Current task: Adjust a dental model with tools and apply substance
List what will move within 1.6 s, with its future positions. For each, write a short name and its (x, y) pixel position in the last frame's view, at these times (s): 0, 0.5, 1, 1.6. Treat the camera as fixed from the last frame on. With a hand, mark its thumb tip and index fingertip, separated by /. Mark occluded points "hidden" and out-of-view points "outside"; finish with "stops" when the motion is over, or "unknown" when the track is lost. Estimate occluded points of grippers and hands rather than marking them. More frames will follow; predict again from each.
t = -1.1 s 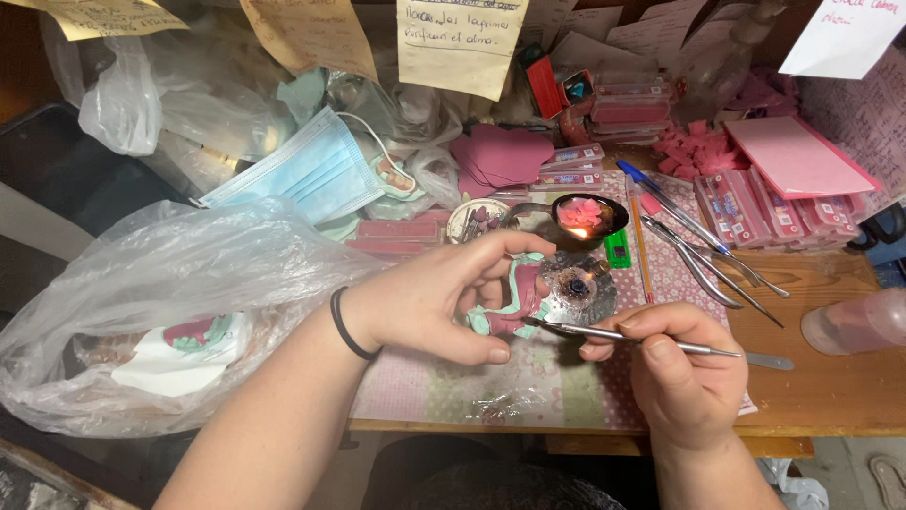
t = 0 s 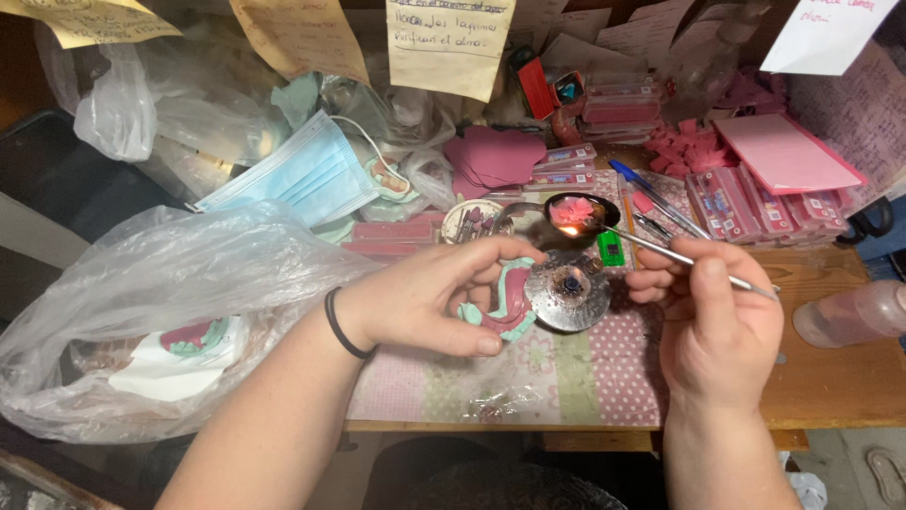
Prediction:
metal wax spatula: (685, 261) (687, 264) (627, 329) (632, 336)
left hand: (496, 346)/(540, 263) (497, 353)/(541, 278) stops
right hand: (709, 258)/(681, 248) (705, 258)/(674, 252) (645, 330)/(623, 319) (650, 341)/(628, 328)

